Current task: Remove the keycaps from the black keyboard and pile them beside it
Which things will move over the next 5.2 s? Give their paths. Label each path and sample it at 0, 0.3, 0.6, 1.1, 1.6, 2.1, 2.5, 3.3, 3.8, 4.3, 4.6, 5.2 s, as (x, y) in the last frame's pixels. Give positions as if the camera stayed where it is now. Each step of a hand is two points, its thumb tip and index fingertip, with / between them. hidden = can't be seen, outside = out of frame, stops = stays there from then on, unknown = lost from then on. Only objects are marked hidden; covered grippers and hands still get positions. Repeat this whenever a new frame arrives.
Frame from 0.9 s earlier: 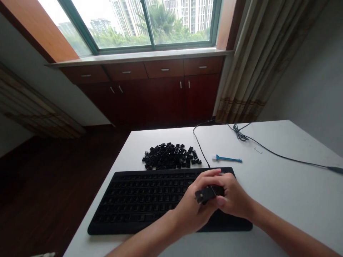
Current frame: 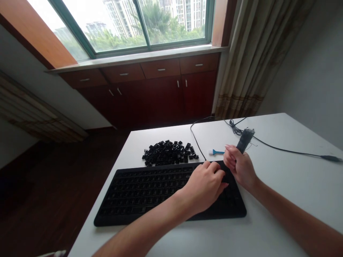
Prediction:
dark grey keycap puller: (243, 142) (242, 145) (239, 147) (238, 148) (238, 147) (239, 147) (243, 145) (233, 149) (228, 154) (225, 159) (226, 158) (227, 162)
black keycap: hidden (209, 166) (180, 143) (180, 146) (184, 149) hidden hidden hidden hidden hidden hidden hidden
left hand: (228, 186)/(226, 177) (209, 169)/(214, 166) (184, 146)/(183, 144) (185, 147)/(186, 145) (190, 150)/(190, 147) (205, 169)/(205, 163) (216, 218)/(215, 202) (223, 224)/(221, 200) (214, 214)/(215, 195) (213, 214)/(216, 196) stops
right hand: (225, 145)/(236, 159) (223, 148)/(234, 162) (221, 150)/(232, 164) (220, 151)/(231, 164) (220, 151)/(231, 164) (221, 151)/(231, 164) (232, 147)/(230, 152) (228, 152)/(224, 145) (220, 156)/(221, 161) (216, 162)/(218, 165) (217, 161)/(219, 166) (216, 166)/(218, 169)

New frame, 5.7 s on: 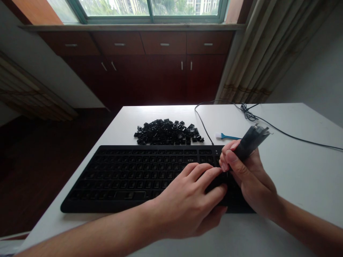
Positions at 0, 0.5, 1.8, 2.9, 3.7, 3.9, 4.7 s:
dark grey keycap puller: (248, 144) (236, 151) (189, 155) (191, 159) (239, 123) (242, 122) (239, 124)
left hand: (224, 208)/(226, 191) (223, 205)/(226, 189) (203, 160)/(208, 149) (202, 168)/(200, 146) (212, 175)/(216, 158) (219, 195)/(230, 181) (200, 157)/(200, 142)
right hand: (229, 155)/(231, 153) (219, 168)/(224, 155) (197, 165)/(188, 153) (203, 172)/(189, 153) (240, 124)/(225, 137) (245, 120)/(231, 133) (241, 122)/(228, 136)

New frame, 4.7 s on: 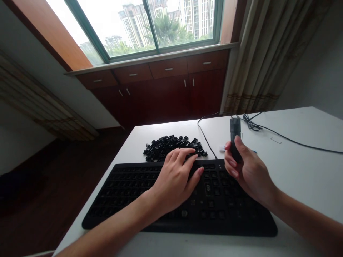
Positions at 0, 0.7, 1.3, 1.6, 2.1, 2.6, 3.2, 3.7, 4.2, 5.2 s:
dark grey keycap puller: (236, 138) (238, 139) (238, 136) (248, 143) (258, 148) (252, 151) (219, 169) (202, 171) (204, 178) (237, 140)
left hand: (203, 172)/(203, 157) (233, 242)/(229, 212) (228, 233)/(233, 223) (229, 233)/(235, 220) (230, 230)/(238, 214) (229, 229)/(238, 215) (219, 202)/(216, 170) (206, 178)/(214, 168) (209, 187)/(216, 168) (227, 217)/(236, 198)
right hand: (238, 137)/(227, 151) (235, 138)/(231, 153) (233, 136)/(228, 148) (241, 145)/(236, 143) (242, 146)/(252, 167) (239, 156)/(242, 168) (220, 185)/(211, 175) (213, 185)/(201, 179) (214, 191)/(198, 171) (236, 146)/(224, 149)

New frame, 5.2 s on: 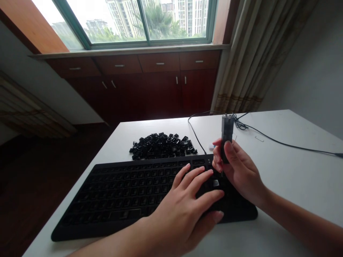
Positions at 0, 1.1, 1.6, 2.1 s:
dark grey keycap puller: (227, 138) (229, 136) (239, 135) (247, 143)
left hand: (215, 213)/(224, 194) (206, 192)/(207, 167) (223, 240)/(231, 218) (220, 234)/(234, 216)
right hand: (226, 144)/(214, 147) (230, 138)/(218, 142) (232, 138)/(226, 141) (240, 141)/(240, 154)

